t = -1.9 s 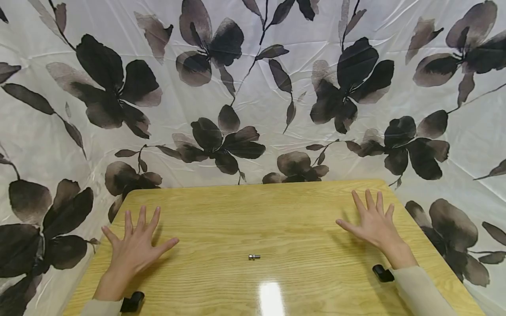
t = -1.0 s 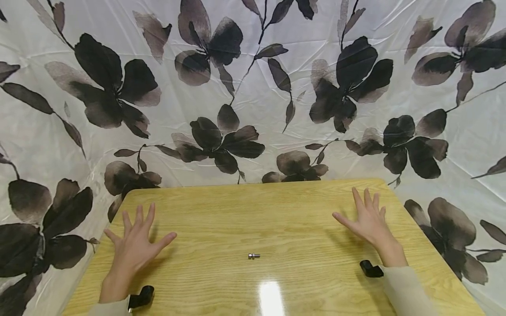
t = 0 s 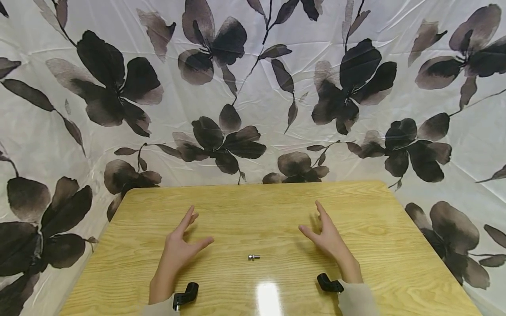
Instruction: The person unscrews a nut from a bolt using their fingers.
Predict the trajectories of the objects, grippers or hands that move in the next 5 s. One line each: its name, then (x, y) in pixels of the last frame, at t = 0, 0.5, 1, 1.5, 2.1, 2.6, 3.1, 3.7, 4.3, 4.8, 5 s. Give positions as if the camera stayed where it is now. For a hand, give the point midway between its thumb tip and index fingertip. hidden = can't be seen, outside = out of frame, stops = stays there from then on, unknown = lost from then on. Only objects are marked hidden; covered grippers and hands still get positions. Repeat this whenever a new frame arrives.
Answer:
silver bolt: (254, 257) (254, 257) (254, 257) (254, 257) (254, 257) (254, 258) (253, 255) (252, 248) (251, 234) stops
small silver nut: (253, 257) (253, 257) (253, 257) (253, 257) (253, 257) (254, 258) (254, 255) (253, 248) (254, 234) stops
left hand: (197, 221) (222, 233) (236, 243) (244, 250) (244, 254) (245, 257) (245, 254) (243, 248) (245, 234) stops
right hand: (300, 211) (282, 219) (263, 233) (255, 250) (251, 255) (249, 258) (248, 254) (249, 247) (250, 230) (246, 233) (247, 234)

